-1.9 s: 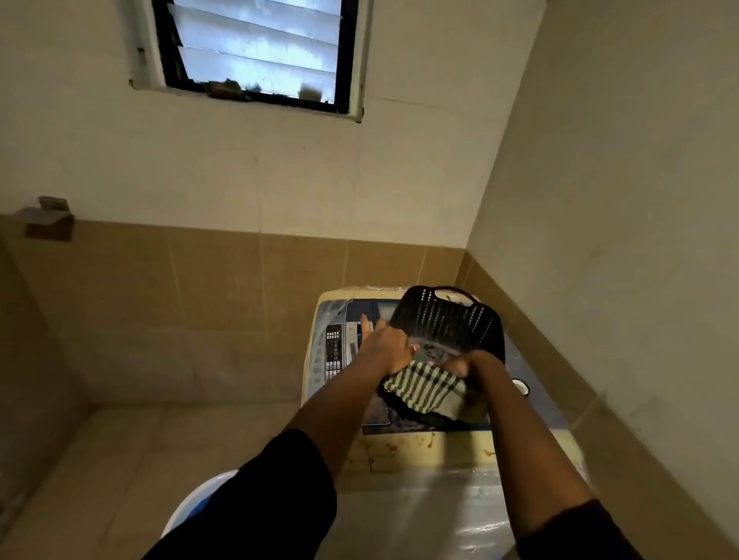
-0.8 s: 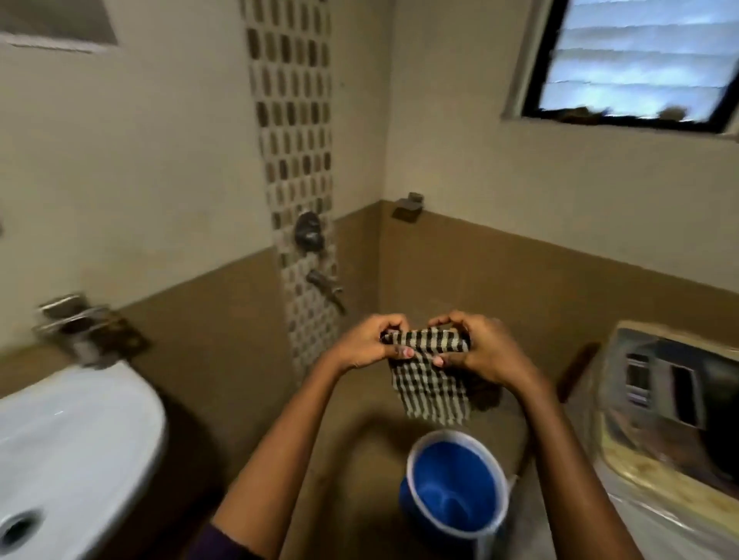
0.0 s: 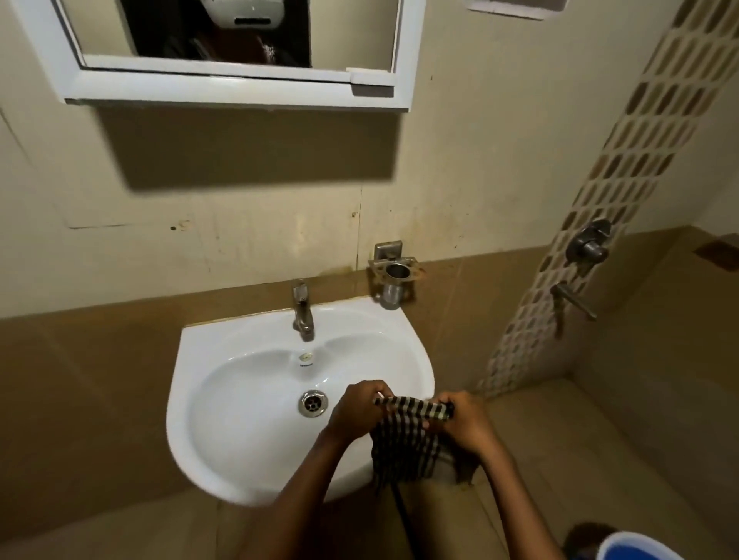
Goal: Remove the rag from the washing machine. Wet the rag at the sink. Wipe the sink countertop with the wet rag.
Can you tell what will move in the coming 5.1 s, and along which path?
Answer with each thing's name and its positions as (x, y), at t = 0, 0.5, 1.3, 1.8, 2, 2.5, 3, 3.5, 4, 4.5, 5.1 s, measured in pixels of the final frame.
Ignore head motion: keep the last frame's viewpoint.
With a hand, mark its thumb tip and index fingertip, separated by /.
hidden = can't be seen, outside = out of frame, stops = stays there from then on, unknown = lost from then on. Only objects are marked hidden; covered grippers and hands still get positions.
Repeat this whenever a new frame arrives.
green and black checked rag: (416, 440) (412, 387) (371, 312) (341, 316) (325, 341) (279, 328) (209, 358) (235, 477) (294, 488) (372, 457) (392, 359)
left hand: (389, 406)/(393, 407) (373, 366)/(389, 359) (345, 320)/(352, 316) (298, 324)/(308, 314) (266, 330)/(277, 322) (175, 366)/(184, 356) (151, 358)/(158, 352) (178, 399)/(166, 395) (187, 418)/(180, 396) stops
right hand: (426, 423)/(433, 422) (423, 371)/(424, 366) (350, 309)/(363, 322) (317, 329)/(316, 325) (289, 355)/(283, 344) (243, 315)/(259, 315) (160, 397)/(152, 387) (224, 510)/(203, 507) (284, 512)/(269, 459) (370, 476)/(356, 457) (393, 386)/(376, 356)

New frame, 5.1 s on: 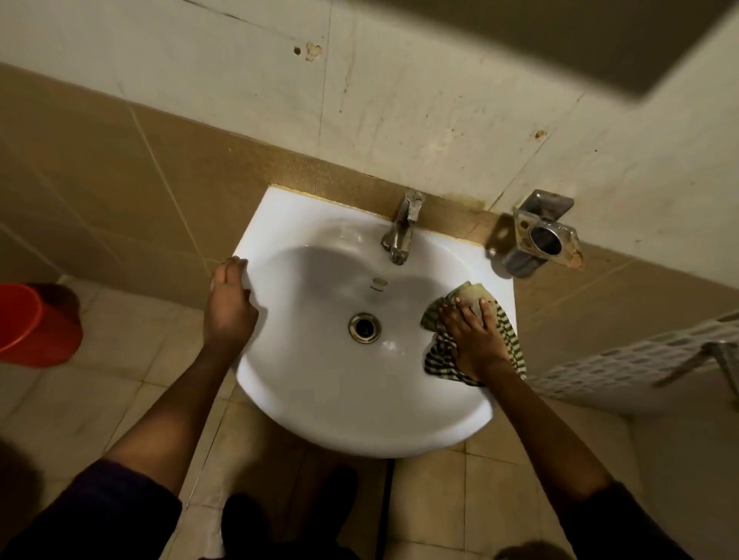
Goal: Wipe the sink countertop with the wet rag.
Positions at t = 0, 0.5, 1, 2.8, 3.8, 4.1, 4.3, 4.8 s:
green and black checked rag: (471, 333) (314, 393) (448, 320) (431, 361) (434, 333) (436, 319) (492, 259) (726, 63)
right hand: (457, 361)/(454, 319) (307, 388)/(304, 357) (450, 350)/(435, 328) (395, 372)/(404, 344) unknown

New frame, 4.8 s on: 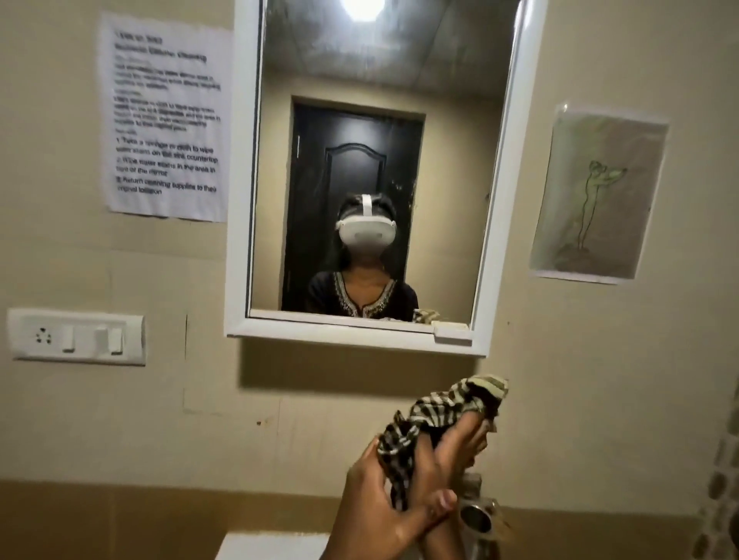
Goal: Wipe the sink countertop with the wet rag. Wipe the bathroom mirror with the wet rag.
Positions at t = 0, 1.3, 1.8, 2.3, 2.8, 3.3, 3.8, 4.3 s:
green and black checked rag: (436, 425) (446, 329) (491, 214) (551, 31) outside outside outside (513, 59)
left hand: (458, 500)/(430, 432) (380, 274)/(375, 255) (263, 152)/(257, 141) (247, 167)/(237, 136) (253, 40)/(237, 6) (231, 20)/outside (242, 20)/outside (224, 19)/outside
right hand: (403, 421)/(456, 385) (474, 295)/(455, 298) (435, 175)/(496, 158) outside outside outside outside (491, 47)/(505, 68)

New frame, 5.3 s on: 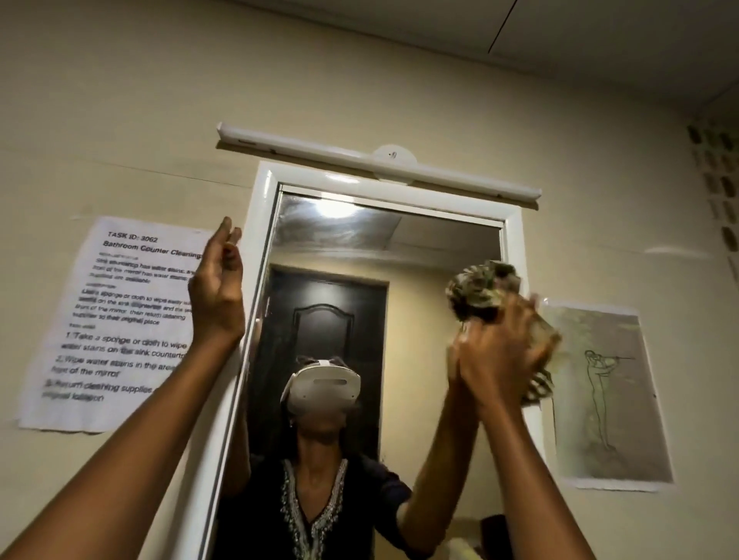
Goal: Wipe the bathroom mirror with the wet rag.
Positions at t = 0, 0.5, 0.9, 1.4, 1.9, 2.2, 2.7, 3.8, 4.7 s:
green and black checked rag: (499, 321) (379, 257) (243, 417) (287, 328) (341, 278) (331, 514) (370, 351) (512, 509) (352, 325)
left hand: (231, 245)/(230, 219) (209, 243)/(224, 225) (221, 279)/(229, 264) (176, 229)/(247, 238) (213, 245)/(238, 239) (249, 263)/(234, 235) (243, 255)/(237, 237) (253, 264)/(232, 232) (252, 255)/(235, 233)
right hand: (469, 321)/(498, 290) (348, 255)/(365, 215) (193, 452)/(187, 401) (265, 346)/(241, 311) (315, 285)/(306, 246) (317, 546)/(282, 507) (346, 364)/(339, 318) (473, 507)/(499, 476) (336, 334)/(334, 292)

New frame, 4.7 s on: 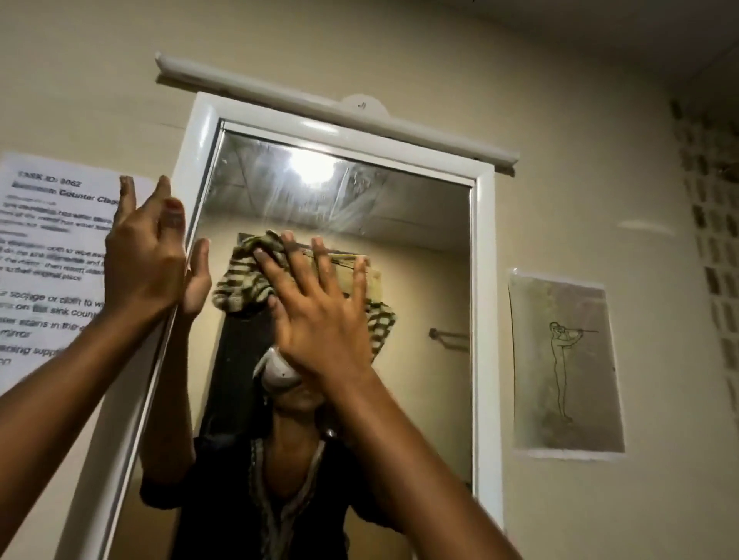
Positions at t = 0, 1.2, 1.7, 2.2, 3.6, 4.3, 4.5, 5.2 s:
green and black checked rag: (306, 289) outside outside (140, 429) (466, 314) outside outside hidden
left hand: (178, 197)/(162, 174) (182, 197)/(161, 177) (162, 199)/(162, 176) (126, 178)/(169, 176) (183, 237)/(153, 200) outside/(482, 554) outside unknown
right hand: (287, 297)/(286, 251) outside outside/(129, 530) (142, 403)/(137, 388) (466, 307)/(469, 278) outside/(454, 505) outside unknown

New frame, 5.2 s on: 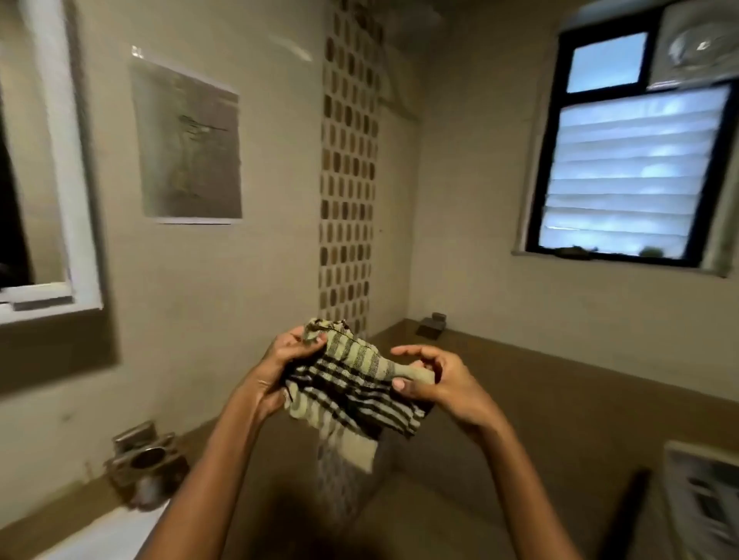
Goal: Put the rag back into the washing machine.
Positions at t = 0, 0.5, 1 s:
green and black checked rag: (352, 390) (717, 485) outside
left hand: (336, 347)/(341, 338) (672, 442)/(663, 423) outside
right hand: (395, 392)/(394, 359) outside outside

